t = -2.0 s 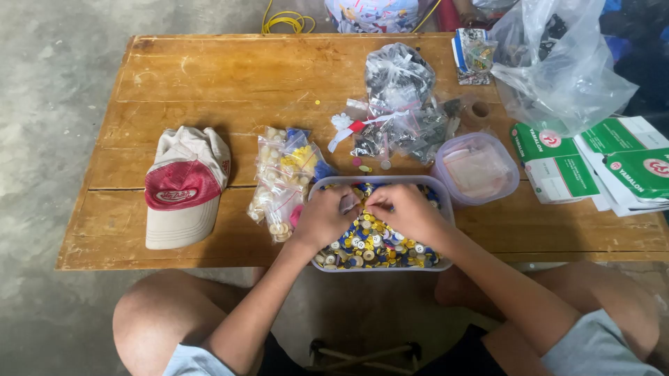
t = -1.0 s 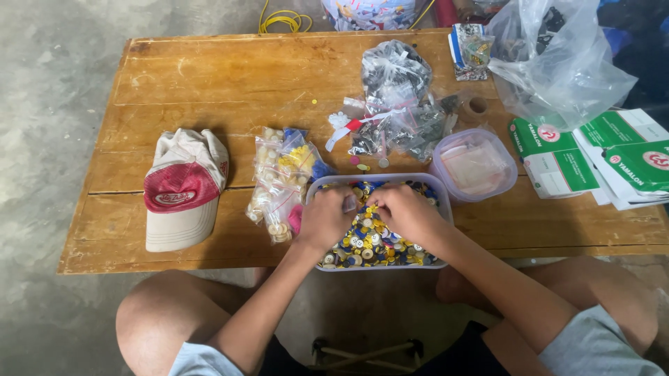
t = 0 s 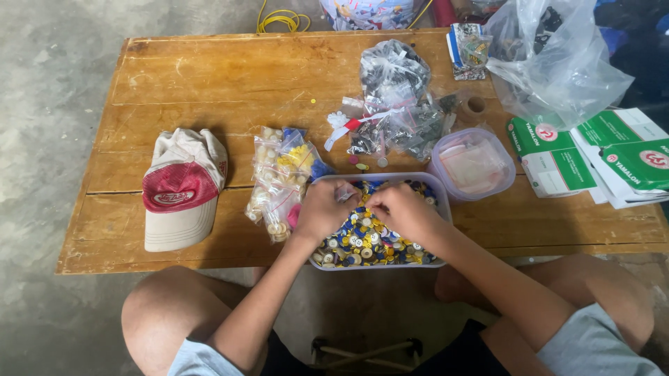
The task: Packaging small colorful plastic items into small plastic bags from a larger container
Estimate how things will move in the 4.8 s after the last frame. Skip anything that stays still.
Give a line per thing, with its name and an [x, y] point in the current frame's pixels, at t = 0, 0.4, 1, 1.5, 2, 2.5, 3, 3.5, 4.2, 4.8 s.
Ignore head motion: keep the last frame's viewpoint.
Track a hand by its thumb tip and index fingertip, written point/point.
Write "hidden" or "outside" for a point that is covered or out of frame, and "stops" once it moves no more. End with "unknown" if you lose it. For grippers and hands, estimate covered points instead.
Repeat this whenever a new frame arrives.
small clear zip bag: [344, 192] [333, 198] [345, 200] [343, 204] [346, 201] [341, 203] [341, 202] [342, 214] [365, 206] [355, 188]
yellow plastic button: hidden hidden hidden hidden [386, 189] [381, 190] [377, 192] [370, 199] hidden hidden
left hand: [361, 196]/[359, 193] [352, 201]/[351, 191] [365, 202]/[366, 194] [374, 206]/[378, 197] [379, 194]/[384, 186] [374, 193]/[375, 183] [372, 198]/[372, 182] [375, 212]/[374, 205] [377, 224]/[371, 211] [359, 209]/[356, 180]
right hand: [372, 210]/[369, 212] [371, 213]/[369, 214] [374, 219]/[373, 220] [392, 198]/[386, 191] [390, 194]/[387, 186] [392, 189]/[386, 183] [387, 192]/[381, 182] [378, 195]/[373, 188] [382, 194]/[385, 204] [393, 165]/[385, 168]

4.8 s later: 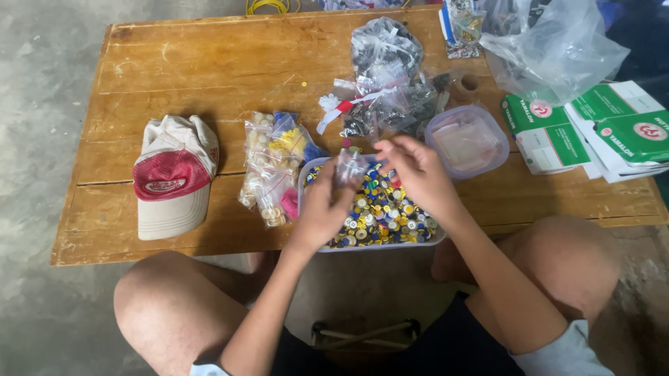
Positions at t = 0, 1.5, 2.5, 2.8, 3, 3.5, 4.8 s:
small clear zip bag: [349, 170] [353, 185] [327, 181] [326, 181] [326, 181] [333, 184] [345, 180]
yellow plastic button: hidden hidden hidden hidden hidden [358, 183] [366, 167]
left hand: [354, 192]/[350, 163] [345, 194]/[348, 183] [332, 186]/[339, 171] [336, 184]/[343, 170] [336, 185]/[344, 173] [358, 190]/[355, 176] [372, 188]/[365, 179]
right hand: [386, 146]/[378, 150] [366, 191]/[364, 190] [361, 181]/[355, 180] [359, 181]/[356, 180] [360, 186]/[358, 185] [365, 190]/[362, 184] [374, 167]/[364, 157]

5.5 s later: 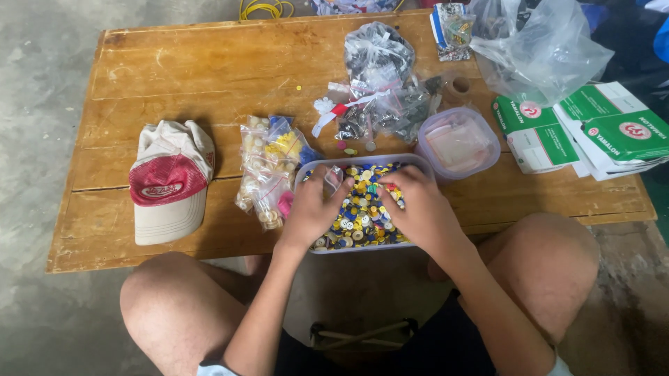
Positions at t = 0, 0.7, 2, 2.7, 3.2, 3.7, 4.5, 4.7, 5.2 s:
small clear zip bag: [332, 181] [326, 184] [320, 184] [345, 208] [323, 186] [314, 180] [321, 185] [311, 177] [325, 178]
left hand: [350, 183]/[341, 187] [341, 184]/[341, 186] [333, 181]/[333, 182] [348, 215]/[339, 204] [338, 182]/[339, 175] [341, 156]/[337, 163] [309, 152]/[332, 170] [319, 155]/[326, 168] [343, 168]/[343, 174]
right hand: [381, 191]/[381, 179] [360, 193]/[350, 187] [369, 192]/[358, 194] [355, 220]/[369, 201] [361, 209]/[360, 188] [358, 195]/[353, 185] [349, 214]/[343, 200] [364, 202]/[353, 188] [368, 191]/[360, 183]

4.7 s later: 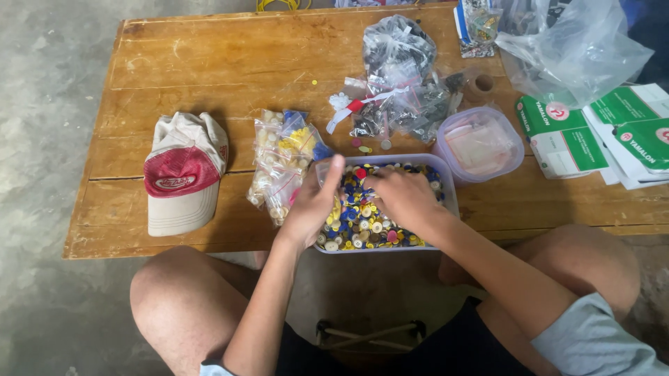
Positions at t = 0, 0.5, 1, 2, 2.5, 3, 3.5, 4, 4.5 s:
small clear zip bag: [325, 172] [340, 174] [344, 186] [355, 188] [359, 197] [352, 197] [355, 197] [336, 181] [329, 175]
left hand: [335, 150]/[341, 163] [358, 165]/[358, 170] [362, 189]/[357, 183] [346, 201]/[356, 181] [349, 205]/[358, 194] [341, 206]/[348, 203] [348, 205]/[352, 199] [360, 182]/[359, 174] [362, 171]/[357, 167]
right hand: [378, 200]/[367, 185] [383, 189]/[375, 180] [383, 184]/[387, 189] [380, 198]/[381, 196] [378, 194]/[377, 192] [366, 202]/[365, 202] [367, 202]/[363, 202] [366, 184]/[362, 177] [365, 175]/[361, 168]

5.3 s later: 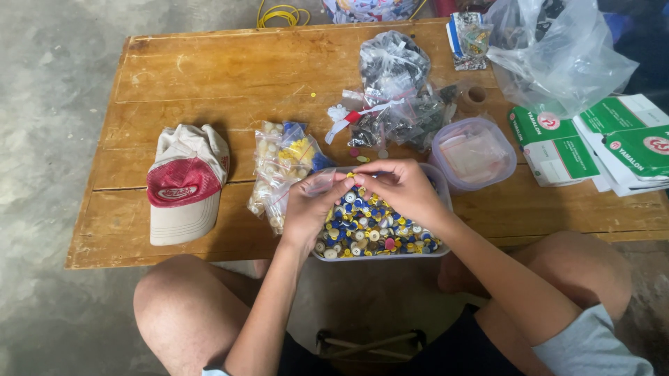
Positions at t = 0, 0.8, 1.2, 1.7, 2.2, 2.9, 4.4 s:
small clear zip bag: [320, 185] [338, 191] [338, 197] [344, 183] [333, 179] [320, 173] [324, 174]
yellow plastic button: [350, 175] [351, 178] [346, 195] hidden hidden hidden hidden
left hand: [359, 179]/[349, 173] [366, 190]/[360, 189] [370, 199]/[364, 201] [367, 194]/[357, 179] [349, 182]/[337, 176] [336, 165]/[324, 158] [333, 166]/[335, 170]
right hand: [361, 181]/[356, 172] [362, 181]/[355, 171] [357, 194]/[345, 190] [358, 177]/[355, 183] [385, 207]/[400, 194] [367, 201]/[362, 191] [366, 191]/[368, 186]

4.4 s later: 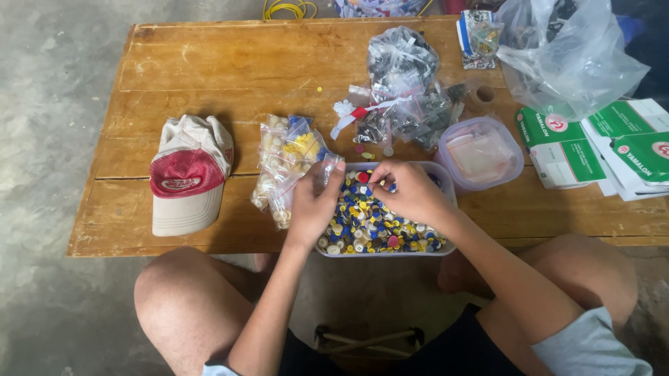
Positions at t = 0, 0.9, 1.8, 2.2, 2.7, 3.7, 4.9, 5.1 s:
small clear zip bag: [329, 169] [332, 168] [336, 185] [333, 173] [332, 174] [329, 182] [336, 187] [341, 188]
left hand: [339, 161]/[341, 166] [333, 157]/[346, 184] [328, 162]/[343, 176] [336, 160]/[346, 183] [335, 162]/[348, 180] [344, 167]/[351, 183] [357, 176]/[358, 179] [371, 188]/[364, 171]
right hand: [371, 188]/[373, 182] [368, 215]/[374, 192] [376, 191]/[370, 189] [363, 204]/[357, 208] [366, 206]/[364, 206] [358, 212]/[365, 209] [371, 181]/[364, 180] [374, 172]/[368, 168]

